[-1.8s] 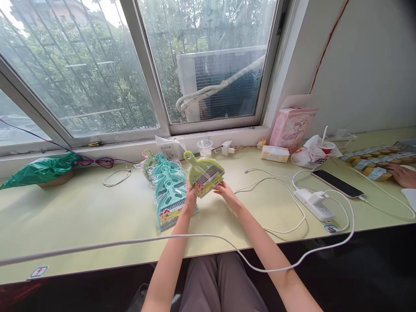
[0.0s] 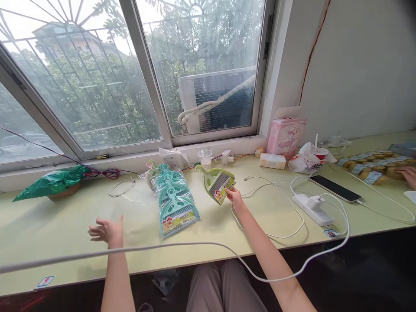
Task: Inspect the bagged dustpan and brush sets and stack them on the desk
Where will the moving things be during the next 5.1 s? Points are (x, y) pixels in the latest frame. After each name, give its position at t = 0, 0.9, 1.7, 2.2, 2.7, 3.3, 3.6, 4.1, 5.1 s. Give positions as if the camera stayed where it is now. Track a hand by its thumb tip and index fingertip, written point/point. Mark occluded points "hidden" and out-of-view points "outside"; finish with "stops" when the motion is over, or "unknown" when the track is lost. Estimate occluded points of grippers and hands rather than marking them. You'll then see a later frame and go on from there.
green dustpan: (218, 184) (210, 193) (217, 197) (233, 215) (218, 198) (222, 197) (224, 199) stops
green hand brush: (218, 184) (212, 194) (261, 205) (269, 214) (234, 201) (224, 199) stops
clear plastic bag: (112, 217) (121, 227) stops
yellow printed label card: (225, 190) (245, 188) (245, 188) (245, 188) (245, 188) (245, 188) (245, 188) (246, 186) (228, 210)
left hand: (120, 215)/(97, 217) (205, 192)/(203, 189) (205, 191)/(208, 190) (218, 202)/(219, 201) (211, 190)/(217, 190) (217, 193)/(218, 188) (218, 193)/(218, 189) (221, 197)/(222, 193) (215, 192)/(222, 194)
right hand: (225, 189)/(226, 188) (227, 188)/(233, 178) (256, 194)/(255, 194) (264, 203)/(259, 200) (235, 188)/(238, 187) (220, 188)/(217, 180) (219, 189)/(220, 187) (244, 184)/(248, 182) (246, 206)/(241, 209)

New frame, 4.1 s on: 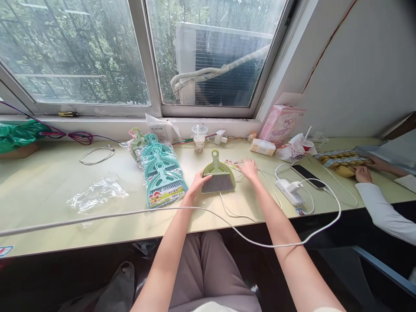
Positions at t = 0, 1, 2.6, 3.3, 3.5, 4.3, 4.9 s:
green dustpan: (217, 175) (217, 178) (216, 175) (216, 175) (215, 173) (211, 170) (212, 167)
green hand brush: (217, 177) (217, 177) (216, 174) (216, 174) (215, 172) (210, 168) (212, 166)
yellow printed label card: (238, 166) (220, 187) (217, 183) (218, 184) (218, 183) (214, 174) (217, 170)
left hand: (213, 175)/(213, 171) (208, 169)/(213, 172) (202, 168)/(211, 170) (214, 180)/(210, 169) (214, 180)/(210, 169) (210, 175)/(204, 165) (208, 171)/(202, 164)
right hand: (235, 165)/(238, 163) (235, 185)/(230, 187) (234, 182)/(229, 182) (236, 182)/(231, 181) (234, 182)/(230, 176) (215, 174)/(216, 171) (216, 173)/(214, 169)

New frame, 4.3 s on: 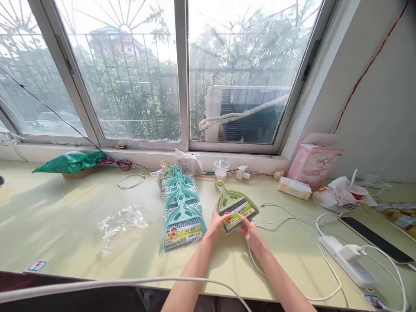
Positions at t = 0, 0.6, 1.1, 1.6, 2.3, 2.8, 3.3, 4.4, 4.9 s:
green dustpan: (235, 208) (236, 205) (244, 205) (236, 207) (239, 207) (245, 205) (236, 213) (240, 206) (245, 204)
green hand brush: (234, 205) (236, 203) (243, 203) (236, 205) (239, 205) (245, 202) (236, 211) (240, 204) (245, 202)
clear plastic bag: (122, 224) (122, 224) (122, 224) (116, 215) (177, 172) (212, 193) (213, 187) (224, 187) (234, 191)
yellow printed label card: (239, 216) (239, 214) (247, 212) (239, 214) (242, 214) (251, 210) (241, 218) (245, 213) (248, 212)
left hand: (233, 214)/(227, 202) (231, 209)/(225, 200) (190, 208)/(189, 199) (125, 226)/(131, 221) (185, 186)/(195, 176) (213, 200)/(219, 196) (207, 196)/(210, 191) (221, 194)/(214, 188) (231, 201)/(234, 197)
right hand: (240, 215)/(240, 210) (240, 213)/(238, 207) (248, 212)/(248, 206) (241, 216)/(241, 210) (244, 215)/(246, 209) (249, 212)/(249, 206) (242, 220)/(243, 214) (245, 215)/(246, 206) (250, 214)/(252, 208)

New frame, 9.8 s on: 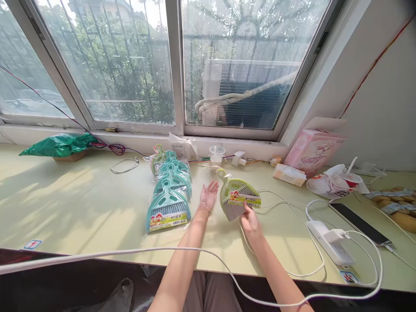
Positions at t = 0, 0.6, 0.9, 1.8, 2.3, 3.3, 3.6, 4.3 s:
green dustpan: (237, 196) (237, 196) (247, 192) (245, 191) (252, 190) (247, 191) (252, 192) (255, 191)
green hand brush: (237, 194) (237, 194) (247, 191) (245, 190) (252, 190) (248, 190) (252, 191) (255, 191)
clear plastic bag: (211, 184) (228, 187) (239, 185) (242, 187) (250, 189) (246, 192) (250, 194) (254, 193)
yellow printed label card: (244, 200) (245, 199) (251, 198) (248, 199) (260, 198) (253, 198) (256, 200) (258, 201)
left hand: (207, 184)/(216, 181) (216, 184)/(234, 189) (220, 186)/(234, 185) (243, 202)/(233, 185) (247, 204)/(241, 192) (242, 209)/(245, 202) (242, 212)/(245, 199) (245, 213)/(248, 200)
right hand: (243, 201)/(243, 197) (244, 201)/(244, 200) (250, 199)/(249, 196) (249, 198)/(252, 198) unknown

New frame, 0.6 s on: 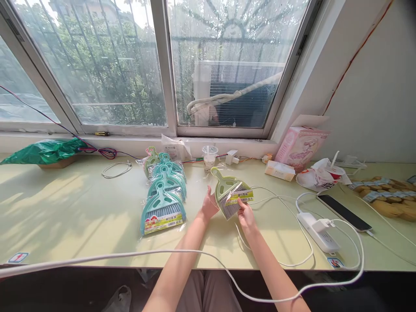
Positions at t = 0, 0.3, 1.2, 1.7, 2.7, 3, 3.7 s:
green dustpan: (231, 194) (239, 189) (238, 188) (244, 187) (240, 189) (245, 189) (248, 188)
green hand brush: (231, 192) (239, 188) (238, 187) (244, 187) (241, 188) (245, 188) (248, 188)
clear plastic bag: (221, 186) (232, 183) (235, 185) (243, 187) (239, 190) (243, 191) (247, 190)
yellow printed label card: (239, 197) (244, 196) (241, 196) (253, 194) (246, 195) (249, 197) (251, 197)
left hand: (210, 184)/(227, 187) (213, 185)/(227, 183) (236, 200)/(226, 184) (240, 201)/(234, 190) (236, 206)/(238, 200) (236, 210)/(238, 197) (239, 210)/(241, 197)

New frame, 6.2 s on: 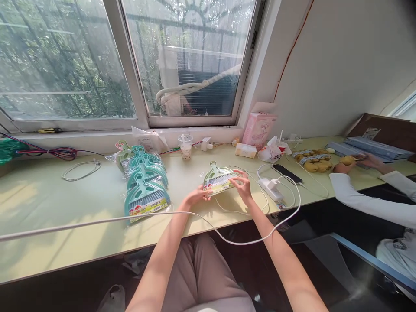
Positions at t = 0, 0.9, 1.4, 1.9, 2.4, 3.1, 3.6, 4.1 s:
green dustpan: (218, 179) (181, 202) (145, 207) (152, 181) (153, 188) (154, 195) (186, 179) (201, 174)
green hand brush: (218, 179) (181, 203) (146, 208) (152, 183) (153, 189) (154, 196) (186, 180) (202, 175)
clear plastic bag: (218, 180) (181, 204) (146, 210) (152, 184) (153, 190) (154, 197) (186, 181) (202, 175)
yellow printed label card: (220, 186) (183, 217) (149, 220) (154, 193) (155, 199) (157, 206) (188, 191) (204, 184)
left hand: (214, 192)/(213, 190) (169, 222)/(164, 213) (131, 227)/(128, 225) (139, 193)/(129, 186) (127, 190)/(126, 189) (116, 197)/(124, 193) (164, 180)/(169, 173) (195, 174)/(192, 169)
right hand: (230, 180)/(230, 181) (197, 207)/(195, 199) (165, 206)/(163, 200) unknown

